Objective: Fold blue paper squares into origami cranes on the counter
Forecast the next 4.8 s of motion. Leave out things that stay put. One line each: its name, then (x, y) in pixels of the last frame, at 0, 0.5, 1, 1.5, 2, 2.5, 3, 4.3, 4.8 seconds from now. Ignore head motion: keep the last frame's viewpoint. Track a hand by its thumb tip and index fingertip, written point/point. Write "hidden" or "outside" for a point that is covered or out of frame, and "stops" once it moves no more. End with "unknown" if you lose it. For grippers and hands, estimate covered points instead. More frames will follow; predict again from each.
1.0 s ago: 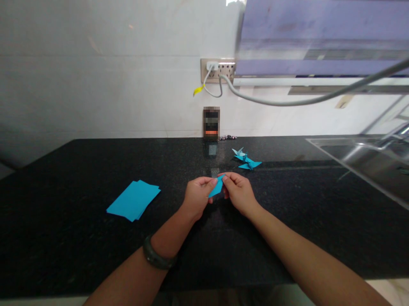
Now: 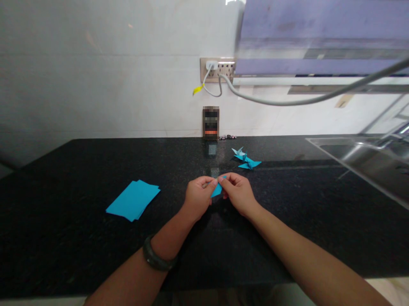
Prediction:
partly folded blue origami paper: (217, 189) (218, 185) (217, 180) (219, 180) (231, 167) (205, 180) (214, 182) (213, 177) (216, 179)
left hand: (218, 181)/(218, 185) (217, 180)/(218, 185) (215, 179)/(213, 181) (216, 179)/(215, 181) (207, 170)/(205, 185) (203, 169)/(213, 173) (221, 183)/(221, 180) (214, 174)/(218, 179) (217, 177)/(221, 183)
right hand: (219, 178)/(218, 183) (230, 166)/(224, 185) (223, 173)/(223, 177) (226, 168)/(226, 183) (242, 161)/(238, 171) (210, 195)/(207, 190) (219, 181)/(215, 176) (223, 176)/(215, 171) (225, 176)/(222, 173)

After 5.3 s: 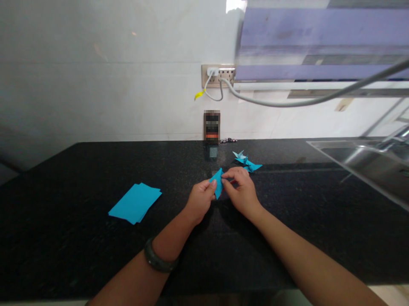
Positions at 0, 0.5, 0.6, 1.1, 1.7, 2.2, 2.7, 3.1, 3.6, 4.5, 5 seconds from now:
left hand: (219, 180)/(222, 188) (224, 188)/(224, 184) (222, 185)/(223, 182) (223, 187)/(221, 178) (222, 186)/(222, 180) (213, 178)/(218, 178) (214, 177)/(219, 181) (217, 178)/(222, 185) (221, 183)/(222, 187) (219, 183)/(218, 182) (215, 180)/(213, 181)
right hand: (225, 180)/(222, 178) (226, 179)/(223, 179) (225, 180)/(223, 179) (220, 191)/(213, 190) (219, 185)/(213, 186) (220, 184)/(211, 180) (218, 187)/(212, 187) (222, 182)/(221, 181) (223, 178)/(224, 183) (222, 188)/(218, 183) (225, 177)/(228, 169)

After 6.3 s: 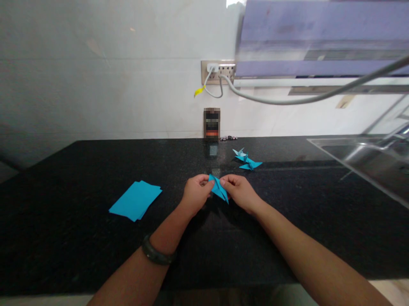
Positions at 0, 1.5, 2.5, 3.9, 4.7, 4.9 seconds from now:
partly folded blue origami paper: (218, 188) (215, 190) (215, 191) (220, 174) (216, 184) (217, 186)
left hand: (215, 182)/(216, 182) (212, 178)/(213, 179) (213, 179)/(215, 180) (226, 186)/(225, 182) (215, 175)/(218, 183) (218, 177)/(219, 188)
right hand: (219, 182)/(220, 188) (217, 184)/(219, 193) (217, 187)/(219, 194) (225, 175)/(225, 175) (219, 181)/(220, 186) (220, 179)/(222, 187)

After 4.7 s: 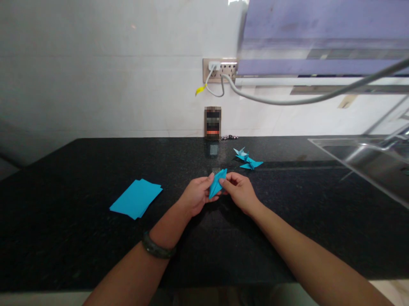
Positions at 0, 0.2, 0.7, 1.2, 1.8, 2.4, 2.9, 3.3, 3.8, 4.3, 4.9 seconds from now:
left hand: (216, 174)/(219, 182) (219, 176)/(220, 187) (219, 179)/(221, 181) (222, 181)/(221, 181) (219, 180)/(217, 183) (215, 179)/(216, 182) (216, 179)/(216, 182) (216, 179)/(216, 182) (216, 180)/(216, 183) (216, 179)/(215, 183) (222, 181)/(218, 181)
right hand: (220, 180)/(221, 185) (220, 178)/(223, 186) (221, 179)/(221, 178) (225, 175)/(221, 178) (224, 176)/(220, 175) (224, 175)/(222, 180) (225, 176)/(222, 179) (227, 172)/(224, 178) (221, 176)/(222, 180) (231, 169)/(226, 177) (223, 175)/(227, 175)

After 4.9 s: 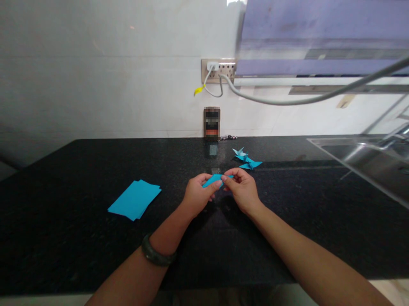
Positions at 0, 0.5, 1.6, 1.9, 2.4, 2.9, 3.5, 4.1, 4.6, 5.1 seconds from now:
partly folded blue origami paper: (216, 179) (218, 178) (211, 183) (212, 184) (211, 183) (211, 184) (205, 180) (204, 181) (214, 178) (215, 180)
left hand: (221, 182)/(217, 181) (212, 171)/(213, 175) (217, 178)/(216, 183) (217, 178)/(214, 187) (213, 174)/(213, 181) (196, 164)/(212, 172) (207, 169)/(204, 181) (202, 168)/(199, 179) (217, 178)/(216, 182) (216, 178)/(215, 181)
right hand: (222, 176)/(226, 176) (225, 174)/(229, 174) (213, 184)/(213, 190) (209, 188)/(210, 194) (208, 187)/(207, 194) (209, 187)/(210, 195) (206, 188)/(210, 196) (213, 194)/(222, 201) (217, 183)/(222, 190) (217, 182)/(221, 186)

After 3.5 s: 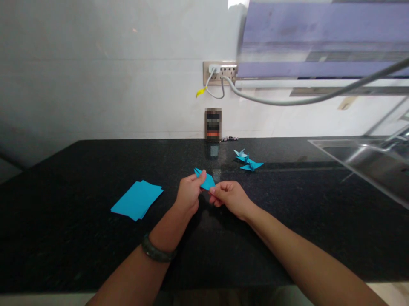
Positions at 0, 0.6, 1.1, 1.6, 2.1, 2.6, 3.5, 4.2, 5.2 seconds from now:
partly folded blue origami paper: (207, 181) (205, 181) (216, 179) (216, 181) (215, 181) (216, 182) (215, 182) (216, 185) (212, 181)
left hand: (209, 170)/(205, 182) (204, 169)/(200, 180) (218, 179)/(217, 183) (218, 179)/(216, 182) (220, 183)/(219, 183) (221, 184)/(220, 183) (218, 182)/(217, 186) (220, 186)/(218, 191) (216, 181)/(216, 184)
right hand: (208, 189)/(212, 197) (215, 195)/(224, 202) (218, 184)/(224, 191) (219, 183)/(222, 187) (222, 182)/(224, 180) (222, 183)/(223, 182) (222, 184)/(216, 181) (224, 184)/(223, 187) (220, 185)/(213, 185)

